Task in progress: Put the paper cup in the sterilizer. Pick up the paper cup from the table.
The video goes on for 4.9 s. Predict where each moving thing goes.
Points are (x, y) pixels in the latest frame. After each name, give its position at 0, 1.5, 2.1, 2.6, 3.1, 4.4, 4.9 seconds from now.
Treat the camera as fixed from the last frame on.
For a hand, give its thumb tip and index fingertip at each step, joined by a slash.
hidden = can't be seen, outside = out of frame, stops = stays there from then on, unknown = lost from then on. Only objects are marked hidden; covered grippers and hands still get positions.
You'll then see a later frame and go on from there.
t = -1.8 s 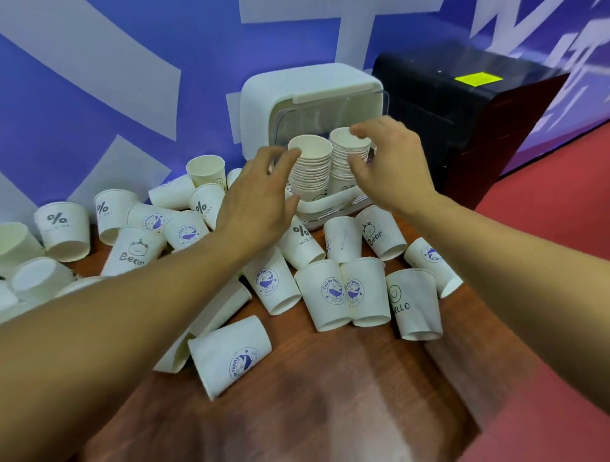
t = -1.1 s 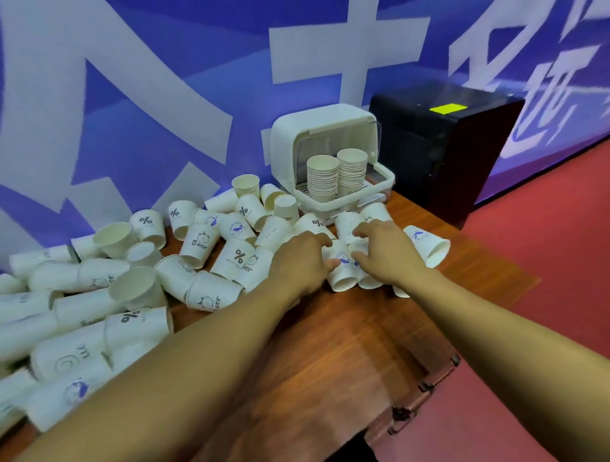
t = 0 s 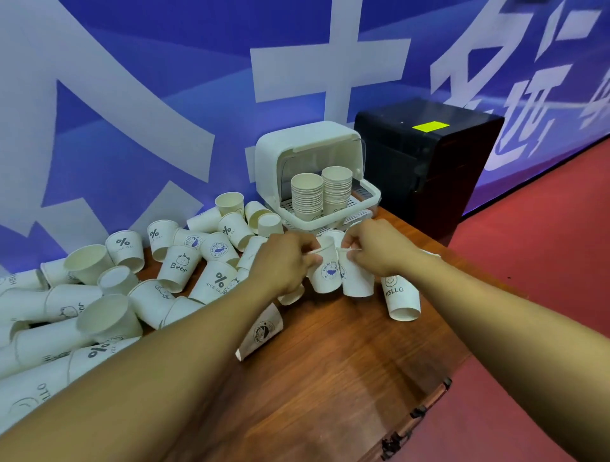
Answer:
paper cup with blue whale logo: (325, 267) (309, 182) stops
paper cup with blue whale logo: (356, 272) (331, 174) (331, 174) (333, 172) (333, 172) (333, 172) hidden
paper cup with percent sign: (300, 249) (300, 249) (300, 249) (300, 249) (302, 251) (301, 140) (302, 158)
white paper cup with small lettering: (334, 237) (334, 237) (334, 237) (334, 237) (331, 248) (334, 137) (333, 158)
left hand: (321, 255)/(320, 249) (285, 191)/(306, 179) (301, 195)/(305, 184) (309, 209)/(302, 181) (298, 238)/(285, 234) (302, 137)/(299, 139) (303, 158)/(304, 161)
right hand: (349, 250)/(343, 244) (339, 176)/(328, 173) (342, 187)/(329, 175) (336, 195)/(337, 173) (326, 240)/(329, 227) (340, 130)/(345, 128) (337, 154)/(340, 156)

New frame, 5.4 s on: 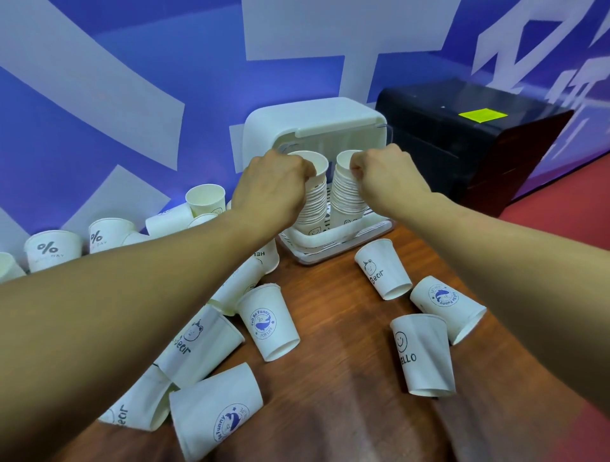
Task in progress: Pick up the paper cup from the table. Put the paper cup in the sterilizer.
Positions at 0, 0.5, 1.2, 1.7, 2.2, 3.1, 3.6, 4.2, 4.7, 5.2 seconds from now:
paper cup with blue whale logo: (268, 321) (268, 321) (268, 321) (268, 321) (290, 332) (332, 206) (325, 96) (320, 125) (314, 155) (313, 171)
paper cup with HELLO smiley: (423, 353) (423, 353) (423, 353) (423, 353) (420, 354) (396, 262) (392, 110) (372, 126) (355, 150) (348, 165)
left hand: (290, 177)/(308, 177) (293, 188)/(315, 183) (301, 196)/(307, 177) (292, 296)/(280, 266) (309, 317)/(307, 288) (351, 229)/(338, 232) (340, 93)/(326, 100) (329, 120)/(318, 128) (325, 155)/(316, 163) (317, 172)/(315, 182)
right hand: (360, 169)/(357, 170) (365, 181)/(363, 187) (352, 184)/(355, 170) (386, 302)/(392, 276) (393, 331)/(399, 300) (396, 232)/(403, 231) (393, 114)/(407, 121) (376, 125)/(382, 130) (363, 153)/(365, 160) (363, 182)/(351, 175)

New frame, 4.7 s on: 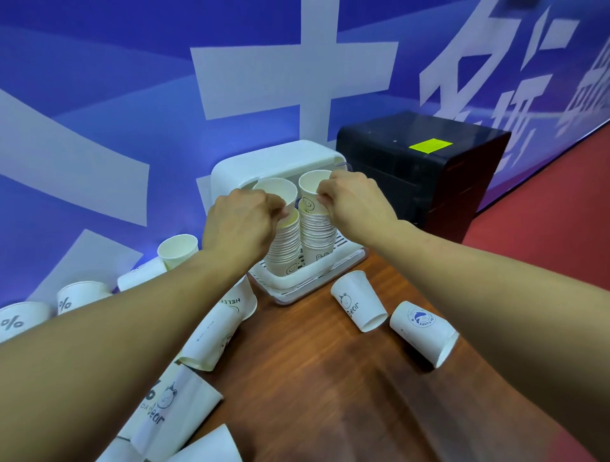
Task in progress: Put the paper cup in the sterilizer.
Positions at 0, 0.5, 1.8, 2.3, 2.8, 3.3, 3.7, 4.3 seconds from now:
paper cup with blue whale logo: (277, 200) (279, 214) (268, 204) hidden hidden hidden hidden hidden
paper cup with HELLO smiley: (315, 192) (312, 205) (306, 196) hidden hidden hidden hidden hidden
stack of nested paper cups: (284, 244) (284, 244) (268, 221) (254, 212) (252, 212) (255, 218) stops
stack of nested paper cups: (317, 234) (317, 234) (304, 221) (290, 204) (289, 199) (287, 214) stops
left hand: (285, 201)/(279, 208) (281, 216)/(281, 225) (267, 236)/(271, 208) (267, 230)/(268, 187) (271, 238)/(269, 190) (253, 270)/(266, 214) outside/(90, 417) outside
right hand: (322, 194)/(326, 199) (327, 220)/(316, 214) (293, 238)/(319, 204) (275, 215)/(299, 195) (284, 216)/(300, 194) (278, 247)/(298, 212) (177, 416)/(197, 366) outside

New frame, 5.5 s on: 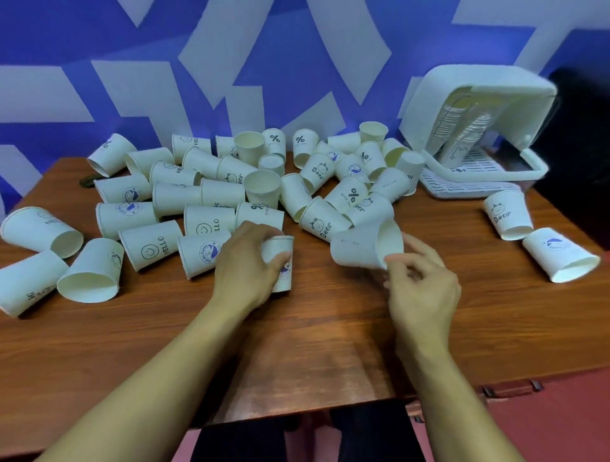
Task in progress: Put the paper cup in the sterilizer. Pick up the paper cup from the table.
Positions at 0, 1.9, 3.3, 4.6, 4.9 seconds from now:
paper cup with blue whale logo: (277, 263) (451, 115) (451, 163) (465, 152) (465, 152)
paper cup with blue whale logo: (367, 244) (504, 131) (480, 164) (485, 159) (485, 159)
paper cup with Bear drawing: (508, 214) hidden hidden (529, 212) (532, 216)
left hand: (288, 251)/(280, 232) (461, 121)/(461, 121) (460, 171)/(455, 173) (522, 214)/(524, 205) (518, 220)/(521, 215)
right hand: (395, 260)/(382, 261) (499, 108)/(494, 124) (479, 162)/(479, 159) (581, 246)/(592, 245) (575, 255)/(588, 249)

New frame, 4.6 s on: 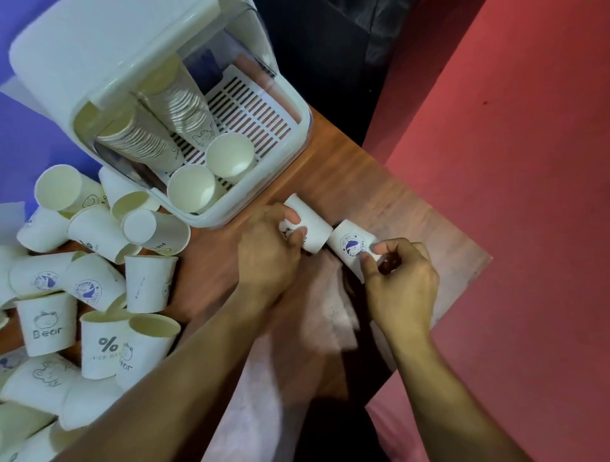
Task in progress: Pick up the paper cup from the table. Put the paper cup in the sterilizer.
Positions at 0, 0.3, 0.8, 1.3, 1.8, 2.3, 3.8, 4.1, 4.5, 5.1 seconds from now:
paper cup with Bear drawing: (307, 224) (311, 232) (223, 170) (132, 157) (179, 181) (186, 181) (186, 173) stops
paper cup with blue whale logo: (356, 248) (361, 251) (313, 149) (226, 116) (223, 144) (228, 148) (153, 181) (153, 181) (153, 181) hidden
paper cup with Bear drawing: (91, 402) (91, 402) (91, 402) (91, 402) (91, 402) (91, 402) (91, 402) (97, 404) (67, 428) outside
paper cup with Bear drawing: (146, 349) (146, 349) (146, 349) (146, 349) (146, 349) (146, 349) (146, 349) (142, 349) (106, 369) (119, 111)
left hand: (302, 229)/(299, 220) (300, 245)/(300, 239) (203, 182)/(193, 173) (145, 176)/(152, 166) (182, 197)/(195, 193) (188, 194)/(199, 192) (55, 415)/(47, 403) (63, 411)/(59, 401) (31, 426)/(32, 418) outside
right hand: (366, 252)/(374, 247) (365, 260)/(374, 250) (308, 176)/(364, 115) (226, 137)/(209, 114) (218, 162)/(205, 159) (227, 171)/(208, 160) (109, 343)/(116, 317) (119, 351)/(129, 334) (79, 369)/(87, 357) (132, 137)/(146, 138)

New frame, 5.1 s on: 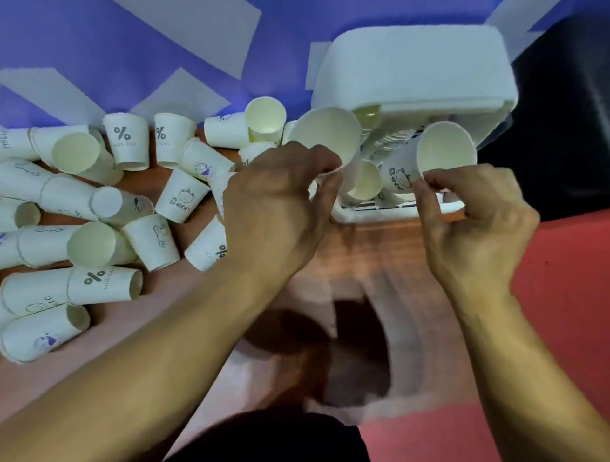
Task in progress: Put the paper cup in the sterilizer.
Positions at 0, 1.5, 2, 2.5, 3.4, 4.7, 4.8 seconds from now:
paper cup with Bear drawing: (324, 141) (357, 180) (357, 180) (359, 184) (359, 184) (359, 184) hidden
paper cup with Bear drawing: (429, 157) (406, 174) (399, 172) (380, 175) hidden hidden hidden
white paper cup: (100, 245) (100, 245) (100, 245) (100, 245) (103, 239) (329, 152) (356, 156)
paper cup with rabbit drawing: (152, 241) (152, 241) (152, 241) (152, 241) (152, 241) (412, 163) (429, 168)
left hand: (336, 172)/(332, 166) (363, 194)/(359, 200) (363, 200)/(358, 191) (264, 212)/(256, 197) (88, 259)/(93, 243) (323, 181)/(326, 176) (352, 186)/(355, 181)
right hand: (427, 179)/(427, 181) (395, 189)/(393, 188) (382, 188)/(385, 183) (286, 203)/(287, 192) (136, 249)/(132, 218) (402, 196)/(402, 187) (420, 194)/(419, 185)

